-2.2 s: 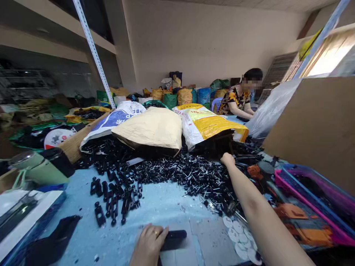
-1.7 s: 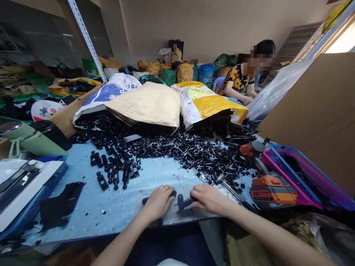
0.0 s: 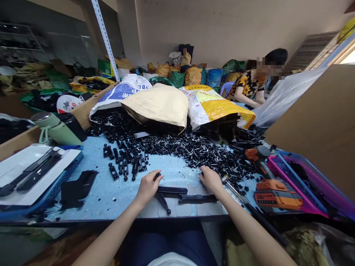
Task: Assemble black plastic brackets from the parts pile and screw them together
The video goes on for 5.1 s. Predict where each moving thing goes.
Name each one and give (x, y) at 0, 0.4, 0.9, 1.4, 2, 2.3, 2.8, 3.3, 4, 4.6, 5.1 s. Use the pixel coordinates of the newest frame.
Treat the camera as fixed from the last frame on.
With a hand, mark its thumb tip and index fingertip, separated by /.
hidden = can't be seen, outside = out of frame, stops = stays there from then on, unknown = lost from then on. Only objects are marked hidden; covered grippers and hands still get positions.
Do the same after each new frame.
black plastic channel housing: (172, 191) (172, 191) (173, 191) (167, 192) (168, 194) (169, 192) (176, 225) (170, 206) (161, 198) (168, 212) (166, 170)
long black plastic arm: (197, 198) (197, 198) (194, 199) (200, 199) (200, 200) (201, 199) (198, 221) (185, 198) (194, 193) (187, 211) hidden
black-headed metal pin: (158, 175) (160, 185) (162, 188) hidden hidden hidden hidden hidden hidden hidden hidden
black-headed metal pin: (201, 171) (188, 183) (185, 188) hidden hidden hidden hidden hidden hidden hidden hidden
left hand: (162, 175)/(163, 171) (159, 187)/(162, 181) (158, 190)/(164, 185) (169, 203)/(167, 206) (166, 200)/(165, 205) (168, 200)/(168, 196) (169, 212)/(173, 224) (161, 189)/(161, 210) (162, 185)/(154, 195) (156, 205)/(165, 216) (172, 176)/(171, 162)
right hand: (203, 173)/(201, 172) (189, 181)/(190, 182) (184, 188)/(187, 191) (170, 199)/(165, 187) (161, 196)/(157, 186) (172, 202)/(169, 186) (200, 206)/(196, 224) (184, 185)/(185, 199) (174, 205)/(174, 191) (189, 198)/(183, 212) (170, 139)/(170, 138)

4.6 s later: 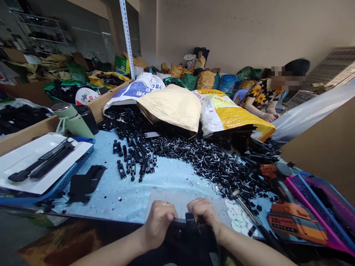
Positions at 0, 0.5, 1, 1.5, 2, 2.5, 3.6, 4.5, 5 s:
black plastic channel housing: (180, 228) (174, 176) (169, 166) stops
black plastic channel housing: hidden hidden hidden (177, 157) (184, 191) (185, 192) (177, 197) (172, 199) (170, 200)
short black plastic link: hidden hidden (117, 146) (121, 152) (164, 196) (171, 190) hidden hidden hidden
long black plastic arm: hidden hidden hidden hidden hidden hidden (251, 156) (198, 210) (196, 208)
left hand: (170, 218)/(175, 230) (180, 182)/(179, 168) (124, 147)/(117, 148) (121, 152)/(115, 151) (164, 200)/(165, 201) (175, 192)/(178, 180) (173, 200)/(186, 193) (189, 212)/(187, 197) (192, 217)/(186, 201)
right hand: (206, 216)/(196, 229) (182, 143)/(181, 143) (182, 131)/(186, 123) (182, 166)/(186, 165) (179, 194)/(176, 184) (183, 193)/(178, 178) (246, 154)/(248, 158) (195, 217)/(195, 211) (194, 212)/(197, 207)

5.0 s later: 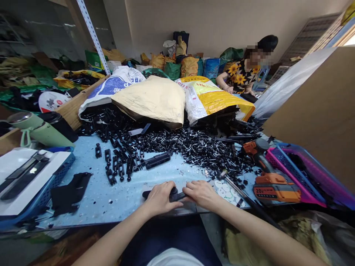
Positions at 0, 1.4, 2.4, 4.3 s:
black plastic channel housing: (160, 193) (169, 191) (168, 193) (155, 167)
long black plastic arm: (186, 195) (190, 198) (197, 195) hidden
left hand: (182, 204)/(176, 190) (152, 179)/(154, 184) (185, 203)/(183, 187) (99, 142)/(102, 149)
right hand: (184, 199)/(187, 194) (186, 188)/(185, 192) (188, 201)/(184, 188) (187, 197)/(179, 192)

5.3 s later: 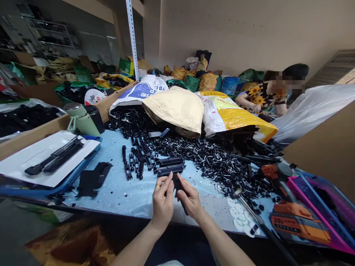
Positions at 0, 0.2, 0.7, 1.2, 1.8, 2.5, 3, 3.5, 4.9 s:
black plastic channel housing: (180, 191) (181, 191) (182, 198) (175, 196) (175, 199) (184, 200) stops
short black plastic link: (171, 181) (172, 182) hidden hidden hidden (176, 210) (176, 210) (175, 208) (176, 215)
long black plastic arm: hidden hidden hidden (198, 211) (199, 208) (203, 211) (208, 210) (209, 210) (204, 209)
black-headed metal pin: hidden hidden hidden hidden hidden (201, 164) (182, 169) (167, 192) hidden
black-headed metal pin: hidden hidden hidden hidden hidden hidden (202, 171) (199, 201) hidden
left hand: (170, 184)/(172, 172) (171, 186)/(174, 175) (175, 196)/(187, 192) (185, 201)/(190, 194) (194, 213)/(188, 200) (200, 169)/(202, 168) (183, 169)/(182, 169) (170, 189)/(168, 190) (183, 205)/(184, 194)
right hand: (180, 192)/(178, 174) (179, 194)/(177, 177) (244, 155)/(240, 152) (202, 211)/(203, 204) (200, 211)/(202, 207) (205, 213)/(205, 208) (203, 174)/(201, 174) (202, 202)/(197, 201) (200, 216)/(206, 206)

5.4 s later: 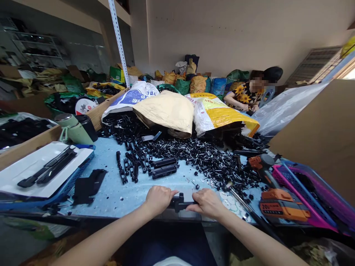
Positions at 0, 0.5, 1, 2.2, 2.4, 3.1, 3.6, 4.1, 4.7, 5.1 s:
black plastic channel housing: (169, 201) (185, 240) (163, 177) stops
black plastic channel housing: hidden hidden (157, 135) (169, 187) (172, 190) (175, 189) (175, 200) (174, 194) stops
short black plastic link: hidden hidden hidden (130, 164) (149, 168) (165, 178) (167, 196) (169, 211) (171, 211) hidden
long black plastic arm: hidden hidden hidden hidden hidden hidden hidden (250, 153) (197, 205) (196, 207)
left hand: (176, 192)/(168, 197) (170, 244)/(186, 217) (169, 184)/(171, 173) (133, 165)/(135, 160) (151, 172)/(154, 163) (167, 181)/(170, 172) (167, 201)/(178, 194) (169, 195)/(175, 190) (180, 196)/(184, 191) (189, 214)/(185, 193)
right hand: (187, 211)/(197, 205) (190, 206)/(174, 200) (162, 141)/(159, 138) (170, 189)/(170, 178) (171, 180)/(170, 174) (172, 188)/(171, 173) (197, 196)/(196, 186) (231, 152)/(235, 149) (201, 202)/(201, 196) (194, 210)/(197, 206)

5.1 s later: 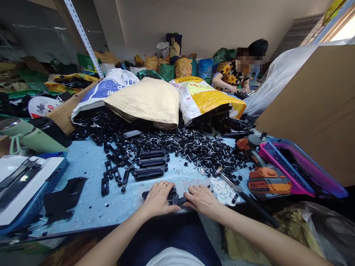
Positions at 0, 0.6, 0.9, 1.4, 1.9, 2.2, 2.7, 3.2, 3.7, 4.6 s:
black plastic channel housing: (159, 193) (159, 194) (158, 196) (169, 193) (169, 193) (168, 193) (168, 194) (167, 194) (168, 195) (164, 197)
long black plastic arm: (187, 199) (187, 200) (186, 198) (193, 198) (197, 197) (197, 197) (193, 199) (193, 198) (196, 196) (199, 202)
black-headed metal pin: hidden hidden hidden (189, 160) (150, 185) (154, 191) (158, 192) hidden hidden hidden
black-headed metal pin: hidden hidden hidden hidden (195, 164) (192, 168) (183, 190) hidden hidden hidden
left hand: (179, 209)/(175, 188) (181, 213)/(175, 189) (177, 205)/(173, 192) (189, 166)/(191, 163) (152, 182)/(152, 185) (157, 192)/(155, 193) (159, 189)/(158, 188) (160, 190)/(159, 184) (182, 203)/(180, 189) (162, 203)/(160, 208)
right hand: (184, 204)/(187, 198) (184, 205)/(188, 201) (183, 201)/(185, 198) (191, 193)/(193, 189) (198, 166)/(196, 165) (192, 172)/(192, 170) (183, 189)/(182, 189) (187, 203)/(182, 188) (188, 202)/(181, 191) (155, 199)/(149, 192)

